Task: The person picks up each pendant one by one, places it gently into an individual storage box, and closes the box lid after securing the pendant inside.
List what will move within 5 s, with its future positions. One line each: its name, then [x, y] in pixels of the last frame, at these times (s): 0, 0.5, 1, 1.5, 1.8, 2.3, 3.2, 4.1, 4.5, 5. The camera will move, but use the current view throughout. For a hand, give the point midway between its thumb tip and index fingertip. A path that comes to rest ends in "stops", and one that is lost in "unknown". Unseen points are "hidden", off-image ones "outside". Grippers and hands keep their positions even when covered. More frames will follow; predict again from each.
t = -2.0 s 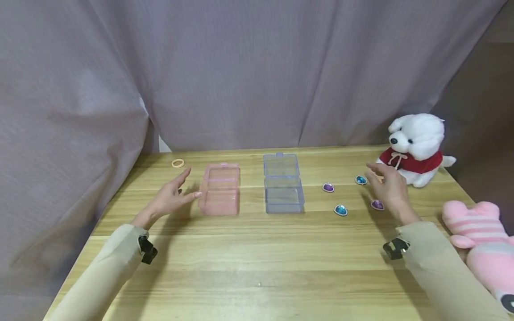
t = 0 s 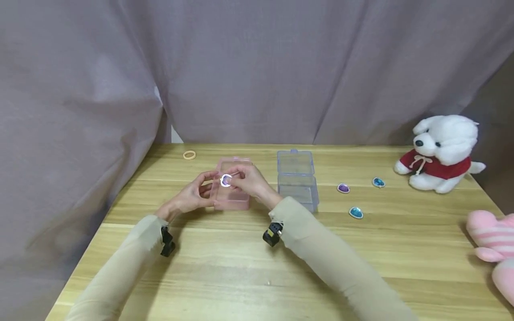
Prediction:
purple heart pendant: [226, 180] [221, 193] [219, 201] stops
purple heart pendant: [343, 188] [343, 188] [343, 188] [343, 188] [343, 188] [343, 188] [344, 189] [348, 180] [327, 159] [248, 172]
right hand: [235, 179] [230, 192] [231, 198] [228, 201] [229, 199] [263, 160] [350, 183] [355, 175] [332, 157] [258, 168]

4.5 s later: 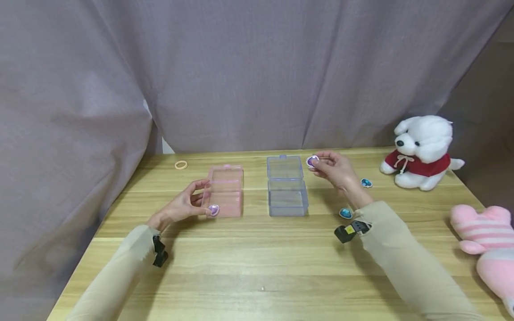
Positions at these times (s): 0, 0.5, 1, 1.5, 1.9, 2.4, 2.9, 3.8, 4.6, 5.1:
purple heart pendant: [313, 162] [238, 177] [215, 186] [211, 191] [211, 192] [212, 195] stops
left hand: [219, 196] [219, 195] [219, 195] [219, 196] [219, 196] [219, 196] [219, 196] [219, 196] [225, 182] [280, 193]
right hand: [319, 160] [248, 174] [226, 185] [222, 189] [221, 190] [222, 194] [223, 195] [225, 187] [344, 168] [374, 175]

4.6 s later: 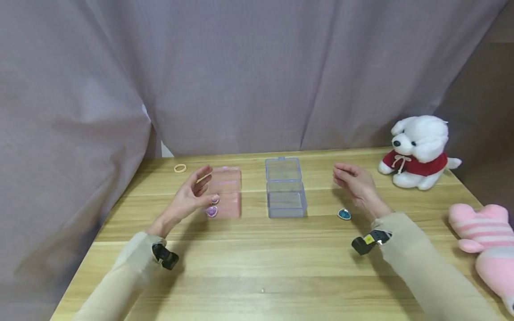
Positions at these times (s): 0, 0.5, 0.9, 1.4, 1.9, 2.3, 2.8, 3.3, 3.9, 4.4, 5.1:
blue heart pendant: [363, 184] [363, 184] [363, 183] [361, 183] [347, 181] [302, 180] [278, 194] [276, 205] [276, 212] stops
left hand: [224, 184] [278, 195] [281, 196] stops
right hand: [341, 168] [372, 175] [370, 178] [366, 182] [353, 177] [310, 178] [287, 191] [284, 202] [284, 207] [286, 206] [310, 182]

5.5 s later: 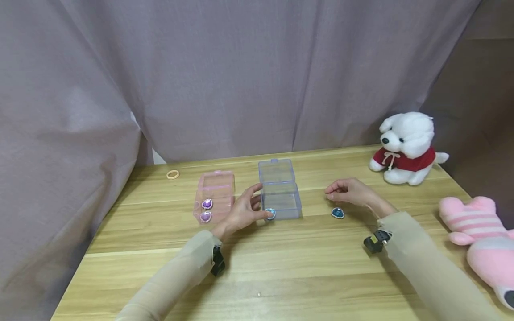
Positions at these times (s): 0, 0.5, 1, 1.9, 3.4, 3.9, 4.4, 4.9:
blue heart pendant: [338, 213] [338, 213] [337, 212] [302, 180] [268, 197] [267, 199] stops
right hand: [335, 195] [341, 209] [341, 210] [310, 177] [277, 196] [277, 196] [279, 197] [281, 198]

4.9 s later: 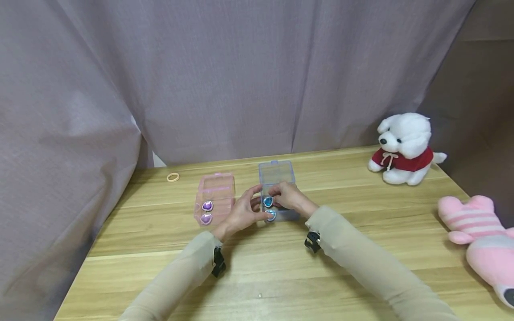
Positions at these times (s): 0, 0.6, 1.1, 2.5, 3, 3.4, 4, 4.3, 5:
left hand: [275, 199] [275, 199] [276, 200] [275, 199] [272, 195] [272, 196] [273, 196] [274, 194] [208, 194]
right hand: [281, 199] [284, 188] [304, 170] [305, 188] [305, 190] [304, 192] [305, 193] [307, 191] [286, 164]

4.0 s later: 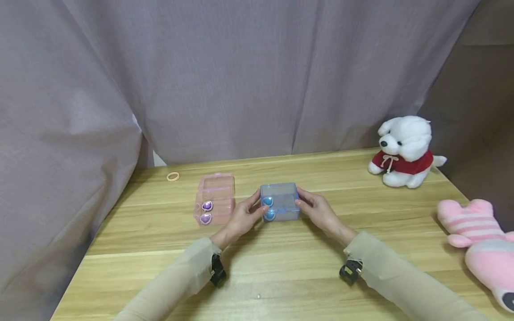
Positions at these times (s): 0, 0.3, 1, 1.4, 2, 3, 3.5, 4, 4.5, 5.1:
left hand: [273, 196] [274, 194] [208, 194] [210, 206] stops
right hand: [305, 194] [307, 192] [286, 165] [244, 173] [241, 170] [240, 197] stops

